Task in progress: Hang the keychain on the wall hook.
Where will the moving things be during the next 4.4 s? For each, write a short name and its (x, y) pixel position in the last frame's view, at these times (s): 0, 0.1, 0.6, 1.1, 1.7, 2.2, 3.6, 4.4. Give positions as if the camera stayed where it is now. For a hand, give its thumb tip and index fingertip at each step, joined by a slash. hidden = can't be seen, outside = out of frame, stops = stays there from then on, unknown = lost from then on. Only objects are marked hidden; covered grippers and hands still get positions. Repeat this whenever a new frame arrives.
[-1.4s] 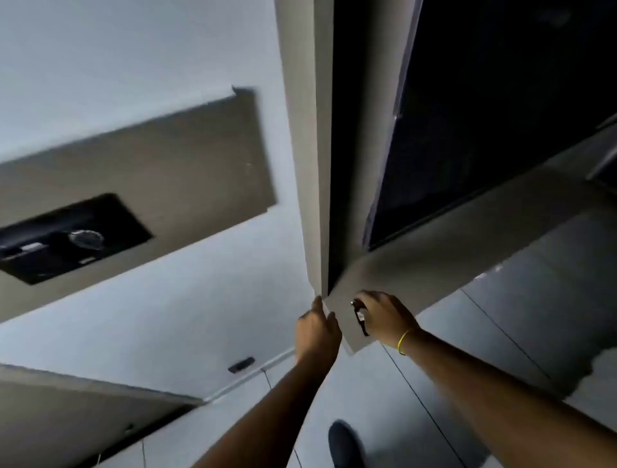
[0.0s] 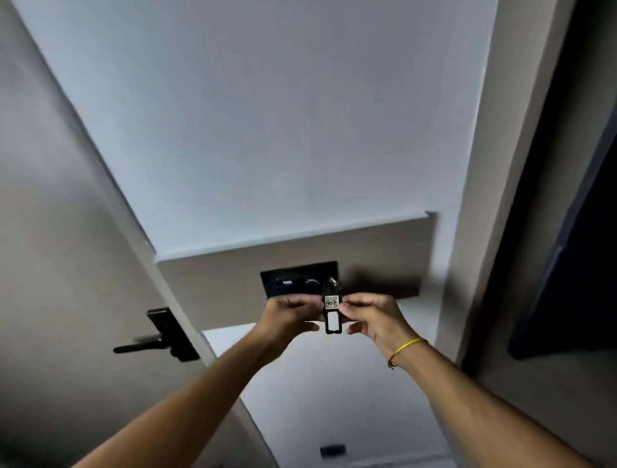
black keychain with white tag: (332, 305) (306, 277) (274, 224) (275, 227) (273, 227) (274, 261) (277, 271) (280, 274)
left hand: (319, 308)/(326, 309) (293, 282)/(299, 281) (263, 227)/(270, 225) (263, 231)/(269, 227) (262, 230)/(268, 227) (264, 266)/(270, 262) (268, 278)/(272, 281) (272, 280)/(275, 285)
right hand: (340, 312)/(337, 307) (315, 285)/(312, 280) (282, 230)/(283, 222) (285, 231)/(288, 225) (283, 232)/(284, 226) (286, 269)/(283, 267) (288, 272)/(287, 265) (296, 285)/(296, 282)

